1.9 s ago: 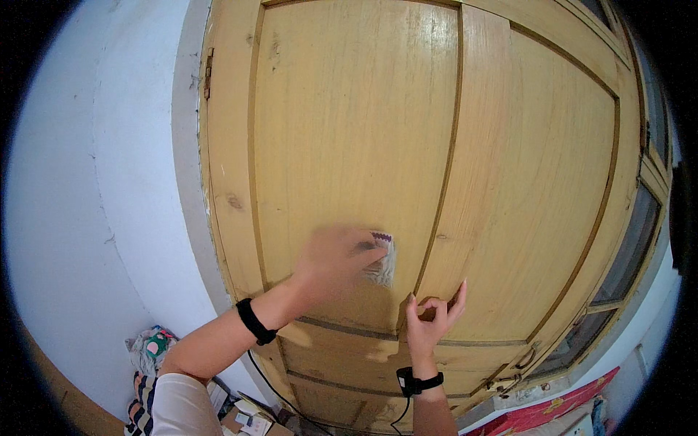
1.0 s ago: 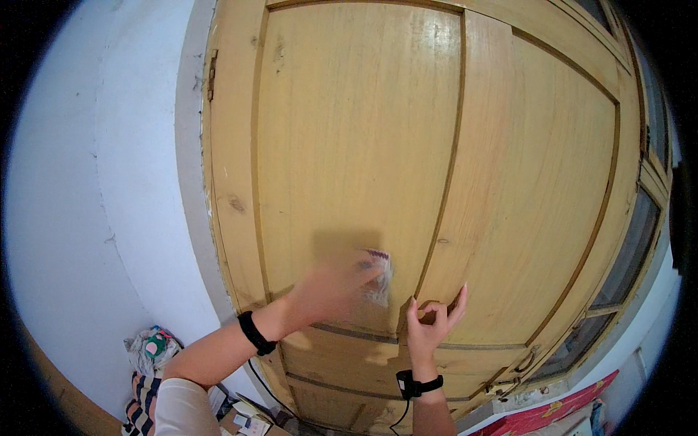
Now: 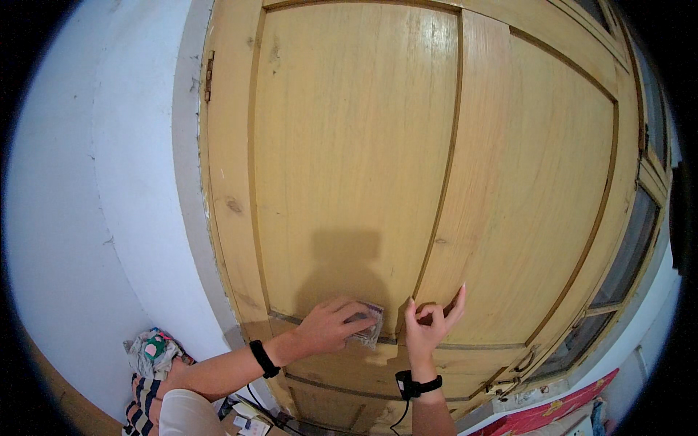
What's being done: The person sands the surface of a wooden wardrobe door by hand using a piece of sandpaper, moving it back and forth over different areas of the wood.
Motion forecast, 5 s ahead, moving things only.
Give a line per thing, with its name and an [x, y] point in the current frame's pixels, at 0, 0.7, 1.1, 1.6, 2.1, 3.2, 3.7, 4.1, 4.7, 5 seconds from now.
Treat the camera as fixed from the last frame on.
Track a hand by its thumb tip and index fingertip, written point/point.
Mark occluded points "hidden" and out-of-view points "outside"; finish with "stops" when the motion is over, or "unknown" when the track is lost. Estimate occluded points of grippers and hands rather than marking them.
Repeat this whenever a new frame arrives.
folded gray cloth pad with purple trim: [368, 324] [378, 198] [356, 22] [377, 17] [371, 59] [360, 85] [364, 33] [362, 105] [362, 74] [364, 128]
left hand: [344, 337]/[376, 321] [352, 210]/[380, 188] [333, 41]/[358, 14] [350, 24]/[376, 8] [346, 65]/[374, 43] [331, 101]/[361, 73] [338, 45]/[365, 20] [329, 118]/[366, 93] [336, 91]/[366, 63] [338, 142]/[366, 119]

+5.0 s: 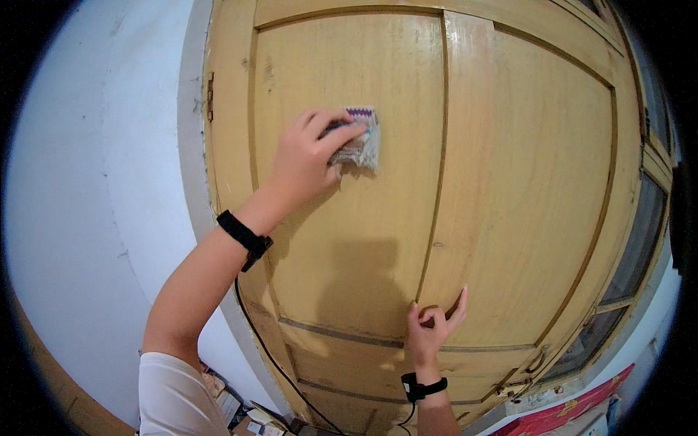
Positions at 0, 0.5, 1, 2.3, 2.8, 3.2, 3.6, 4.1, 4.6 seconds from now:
folded gray cloth pad with purple trim: [359, 137] [355, 143] [350, 120] [345, 181] [353, 236] [348, 179] [352, 245] [350, 276] [346, 249]
left hand: [336, 153]/[359, 129] [326, 159]/[355, 133] [325, 141]/[349, 111] [326, 194]/[346, 172] [339, 247]/[355, 236] [328, 197]/[348, 171] [339, 256]/[355, 244] [339, 289]/[353, 279] [331, 263]/[352, 247]
right hand: [416, 307]/[425, 321] [417, 307]/[427, 321] [418, 306]/[426, 321] [417, 305]/[426, 320] [418, 305]/[428, 320] [419, 304]/[428, 320] [419, 305]/[429, 320] [427, 272]/[473, 256] [430, 261]/[458, 253]

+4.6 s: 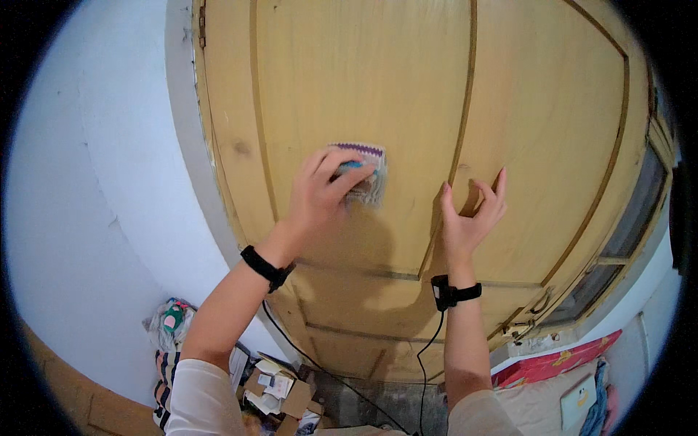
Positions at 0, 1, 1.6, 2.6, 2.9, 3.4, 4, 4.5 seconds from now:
folded gray cloth pad with purple trim: [361, 173] [354, 220] [361, 259] [314, 320] [317, 308] [337, 10] outside outside
left hand: [343, 190]/[369, 171] [340, 240]/[361, 221] [345, 277]/[359, 261] [317, 325]/[303, 294] [309, 326]/[298, 297] [319, 336]/[317, 326] [332, 338]/[328, 324] [332, 338]/[330, 323]
right hand: [447, 188]/[476, 180] [447, 187]/[468, 196] [448, 189]/[470, 198] [321, 336]/[309, 307] [323, 318]/[315, 301] [355, 22]/outside outside outside

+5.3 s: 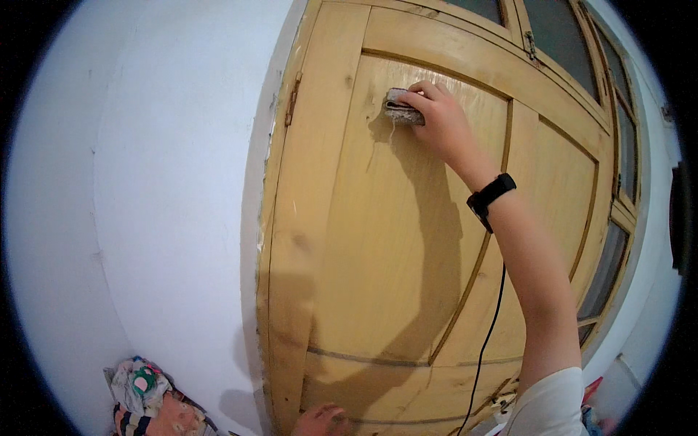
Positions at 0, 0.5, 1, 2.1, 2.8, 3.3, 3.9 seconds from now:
folded gray cloth pad with purple trim: [402, 107] [396, 145] [407, 92] [399, 132] [389, 189] stops
left hand: [345, 423]/[342, 412] [347, 423]/[344, 412] [343, 425]/[340, 414] [342, 435]/[341, 424] outside/[345, 427] stops
right hand: [418, 117]/[400, 96] [414, 154]/[392, 134] [422, 103]/[407, 81] [415, 144]/[400, 123] [405, 200]/[387, 185] [401, 198]/[387, 181] [401, 203]/[386, 186]

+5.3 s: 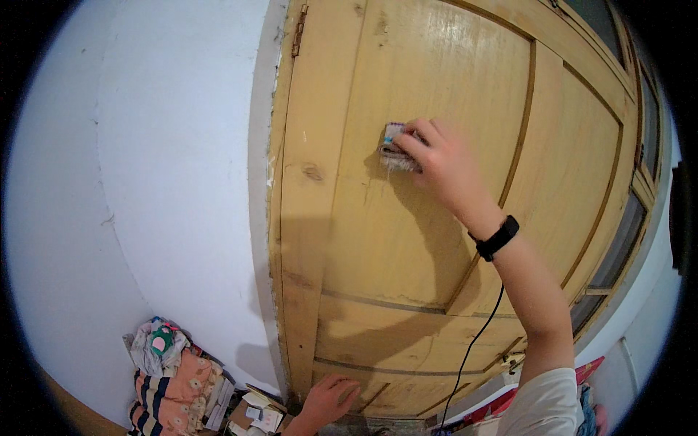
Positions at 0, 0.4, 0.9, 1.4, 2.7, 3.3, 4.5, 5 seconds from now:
folded gray cloth pad with purple trim: [399, 147] [377, 210] [408, 128] [386, 189] [374, 231] [386, 195] [380, 224] [367, 273]
right hand: [414, 160]/[401, 141] [391, 218]/[379, 206] [421, 147]/[407, 122] [401, 200]/[389, 185] [387, 240]/[372, 225] [400, 211]/[387, 188] [392, 239]/[380, 219] [382, 284]/[365, 268]

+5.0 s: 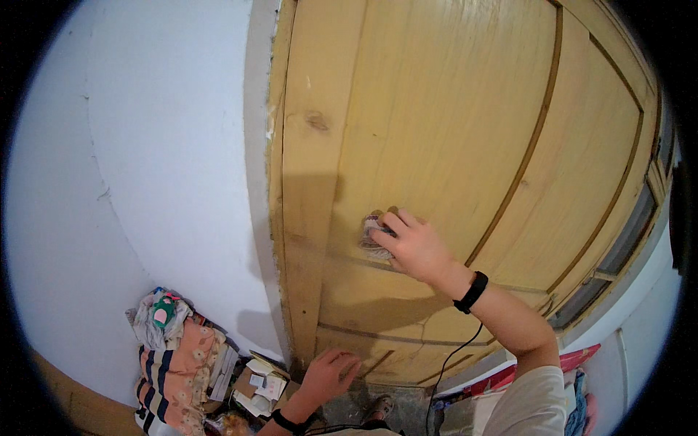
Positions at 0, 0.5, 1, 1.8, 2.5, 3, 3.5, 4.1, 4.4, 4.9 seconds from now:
folded gray cloth pad with purple trim: [376, 235] [396, 192] [374, 249] outside outside outside outside [381, 34] outside [378, 31]
left hand: [358, 368]/[356, 360] [357, 367]/[356, 359] [357, 367]/[354, 359] [354, 359]/[353, 350] [344, 353]/[341, 345] [349, 354]/[346, 345] [352, 355]/[349, 344] [354, 360]/[353, 350] [353, 360]/[352, 351] [354, 366]/[353, 355]
right hand: [393, 247]/[375, 229] [406, 212]/[395, 189] [388, 258]/[375, 245] [435, 14]/outside outside outside outside [402, 42]/[384, 26] [414, 4]/outside [402, 43]/[383, 27]

